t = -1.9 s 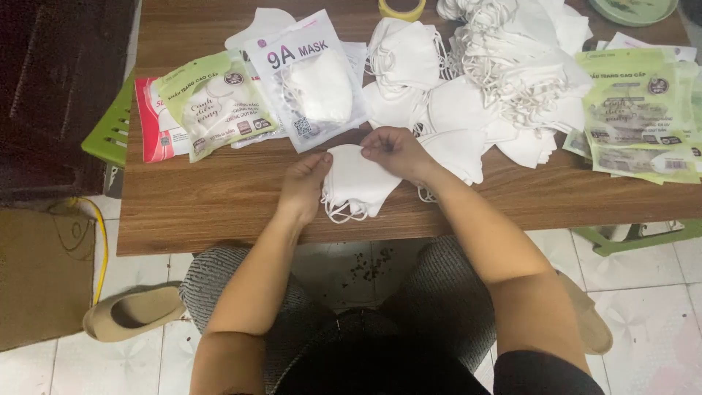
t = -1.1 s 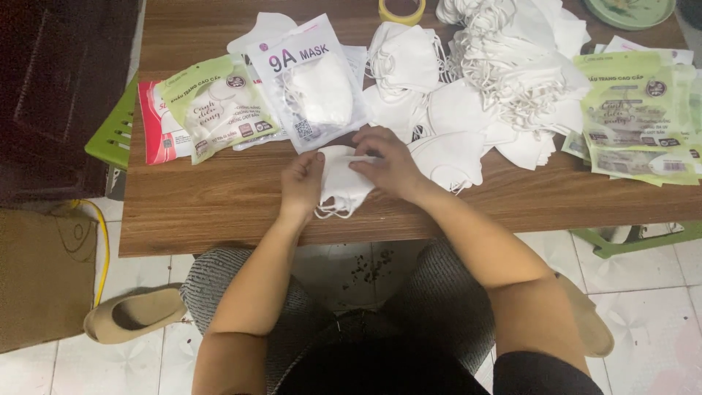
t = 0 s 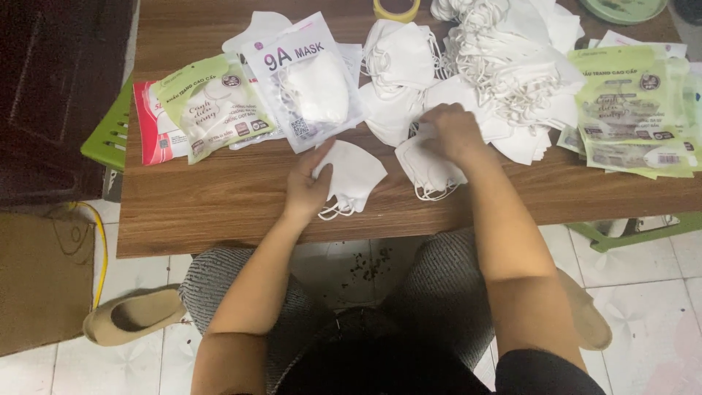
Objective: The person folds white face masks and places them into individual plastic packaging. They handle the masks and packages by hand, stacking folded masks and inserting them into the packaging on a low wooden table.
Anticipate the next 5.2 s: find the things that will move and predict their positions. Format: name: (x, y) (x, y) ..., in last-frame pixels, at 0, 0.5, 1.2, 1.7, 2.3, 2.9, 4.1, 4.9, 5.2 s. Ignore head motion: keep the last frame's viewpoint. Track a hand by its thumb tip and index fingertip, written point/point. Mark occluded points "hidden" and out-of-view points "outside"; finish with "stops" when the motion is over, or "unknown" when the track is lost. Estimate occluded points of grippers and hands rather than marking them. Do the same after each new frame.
white folded face mask: (428, 165) (428, 165) (434, 165) (434, 165) (432, 139) (434, 134) (353, 177) stops
white folded face mask: hidden hidden hidden hidden hidden hidden (421, 166) (424, 122) (407, 129)
left hand: (328, 168)/(330, 143) (326, 167)/(337, 159) stops
right hand: (426, 144)/(421, 121) (439, 145)/(434, 132) (455, 149)/(450, 134) (454, 147)/(453, 135) (456, 119)/(457, 114) (448, 131)/(453, 112) (398, 134)/(399, 119) (439, 108)/(440, 99) (418, 112)/(420, 102)

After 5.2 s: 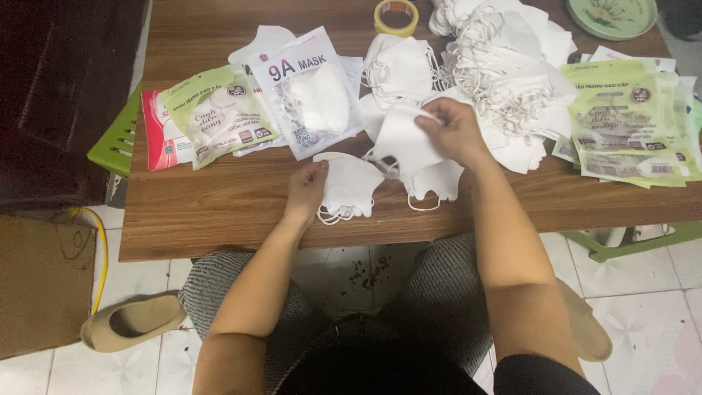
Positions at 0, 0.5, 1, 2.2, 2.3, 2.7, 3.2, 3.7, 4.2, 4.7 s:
white folded face mask: (407, 138) (364, 187) (354, 187) hidden hidden hidden hidden hidden hidden hidden
white folded face mask: (432, 179) (432, 179) (432, 179) (432, 179) (432, 179) (421, 174) (422, 159) (380, 181) (365, 186) hidden
left hand: (329, 163)/(339, 166) (331, 158)/(345, 164) (326, 159)/(339, 167) (343, 169)/(343, 168) (338, 165)/(337, 163) (338, 164)/(337, 161) (338, 173)/(345, 168) (345, 165)/(350, 167) (348, 163)/(352, 163) (336, 161)/(345, 158)
right hand: (418, 122)/(420, 112) (362, 168)/(360, 159) (353, 166)/(347, 155) (366, 161)/(363, 152) (402, 155)/(398, 142) (427, 163)/(422, 144) (428, 143)/(426, 132) (375, 160)/(376, 147) (367, 164)/(364, 155) (358, 169)/(358, 151)

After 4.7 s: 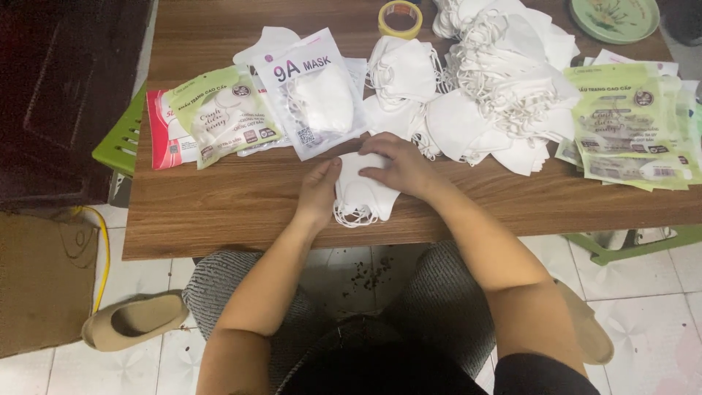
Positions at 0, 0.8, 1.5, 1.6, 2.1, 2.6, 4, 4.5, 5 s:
stack of white face masks: (364, 189) (362, 188) (360, 191) (362, 191) (356, 196) (405, 155) stops
white folded face mask: (366, 184) (365, 184) (358, 174) (330, 156) (310, 150) (324, 159) (328, 164) stops
left hand: (339, 162)/(348, 159) (337, 160)/(347, 160) (330, 158)/(333, 151) (310, 151)/(313, 142) (276, 140)/(282, 133) (295, 144)/(299, 138) (303, 145)/(308, 139) stops
right hand: (361, 170)/(361, 152) (367, 164)/(366, 156) (373, 137)/(370, 136) (366, 150)/(368, 141) (349, 202)/(356, 165) (417, 154)/(417, 118) (438, 139)/(438, 127) stops

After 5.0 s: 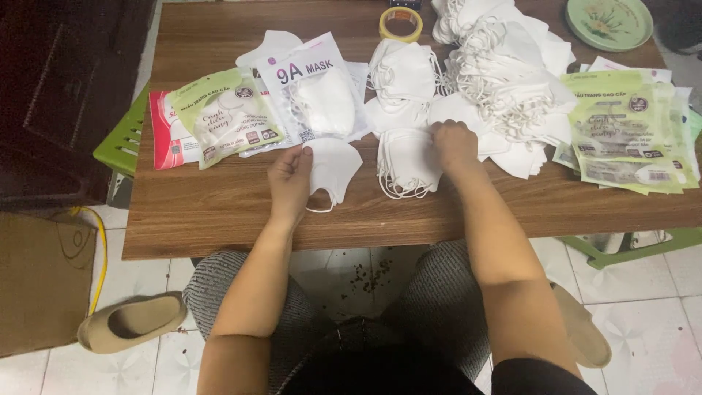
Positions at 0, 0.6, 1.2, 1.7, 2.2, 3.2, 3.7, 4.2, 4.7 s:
white folded face mask: (410, 157) (392, 135) (350, 176) (351, 176) (350, 179) (341, 178) hidden hidden hidden
white folded face mask: hidden hidden hidden hidden (404, 157) (388, 176) (359, 184) (357, 182) (354, 182)
left hand: (308, 148)/(312, 143) (308, 149)/(312, 143) (321, 154)/(326, 151) (328, 159)/(318, 135) (331, 168)/(341, 158) (332, 162)/(332, 159) (342, 168)/(345, 168) (338, 166)/(342, 166) (336, 163)/(341, 165)
right hand: (439, 138)/(438, 136) (422, 125)/(421, 120) (370, 161)/(371, 157) (362, 167)/(365, 159) (410, 158)/(414, 136) (387, 161)/(385, 152) (369, 160)/(367, 155) (413, 157)/(414, 136) (414, 144)/(415, 134)

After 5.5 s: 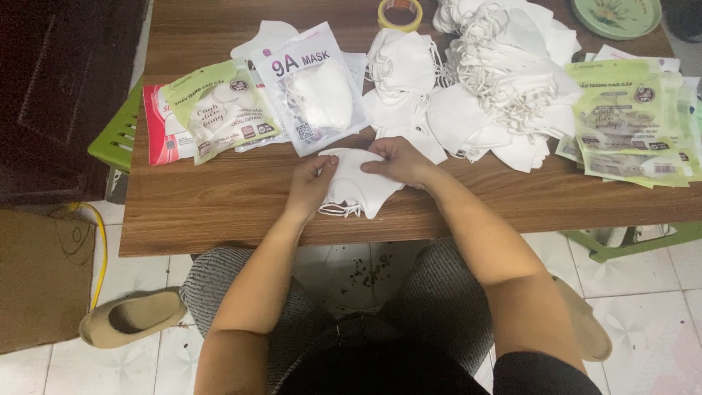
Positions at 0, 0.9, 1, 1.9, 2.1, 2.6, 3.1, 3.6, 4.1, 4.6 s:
white folded face mask: (362, 180) (347, 174) (347, 174) (337, 172) hidden hidden hidden hidden hidden hidden
white folded face mask: hidden (395, 154) (395, 155) (388, 163) (374, 179) (363, 185) (349, 169) (366, 139) (350, 170) (348, 172)
left hand: (338, 157)/(346, 160) (331, 157)/(335, 157) (330, 156)/(335, 158) (324, 154)/(328, 155) (337, 157)/(341, 157) (337, 157)/(347, 161) (312, 151)/(323, 154) (300, 149)/(311, 151) (326, 146)/(330, 152) (325, 152)/(328, 152)
right hand: (361, 168)/(363, 165) (405, 156)/(408, 132) (404, 156)/(407, 133) (391, 143)/(389, 137) (373, 159)/(369, 151) (361, 164)/(359, 159) (372, 166)/(371, 151) (401, 136)/(396, 131) (375, 157)/(374, 157) (405, 156)/(409, 130)

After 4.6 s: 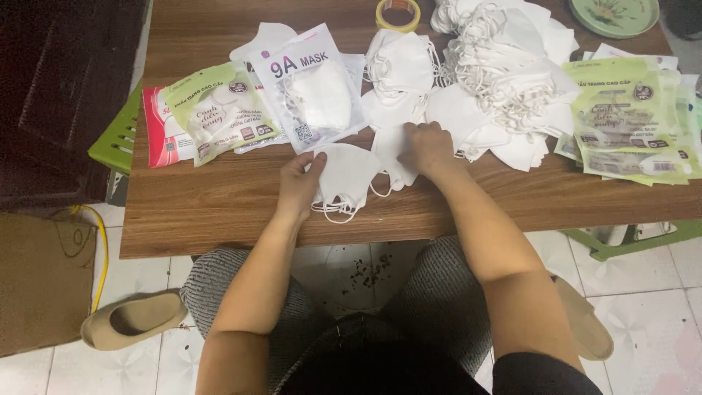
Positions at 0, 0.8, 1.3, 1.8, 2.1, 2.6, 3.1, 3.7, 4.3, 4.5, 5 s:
white folded face mask: (394, 155) (390, 144) (358, 183) (356, 184) (355, 184) (347, 178) hidden hidden hidden hidden hidden
white folded face mask: hidden hidden hidden (392, 155) (393, 155) (394, 127) (349, 173) (333, 169) (333, 171) (332, 172) hidden
white folded face mask: hidden hidden hidden hidden hidden (404, 168) (398, 160) (392, 153) (391, 127) (385, 132) (352, 177)
left hand: (325, 154)/(327, 154) (329, 168)/(334, 158) (340, 166)/(342, 165) (339, 167)/(342, 167) (338, 168)/(340, 168) (323, 156)/(328, 155) (315, 150)/(327, 151) (300, 148)/(311, 148) (307, 150)/(314, 149) (304, 150)/(312, 148) (321, 157)/(331, 154)
right hand: (404, 157)/(408, 131) (398, 135)/(396, 126) (370, 157)/(369, 149) (404, 155)/(403, 129) (409, 146)/(407, 133) (419, 106)/(418, 100) (354, 150)/(353, 145) (389, 153)/(396, 129) (404, 118)/(404, 111) (399, 116)/(397, 114) (346, 166)/(348, 164)

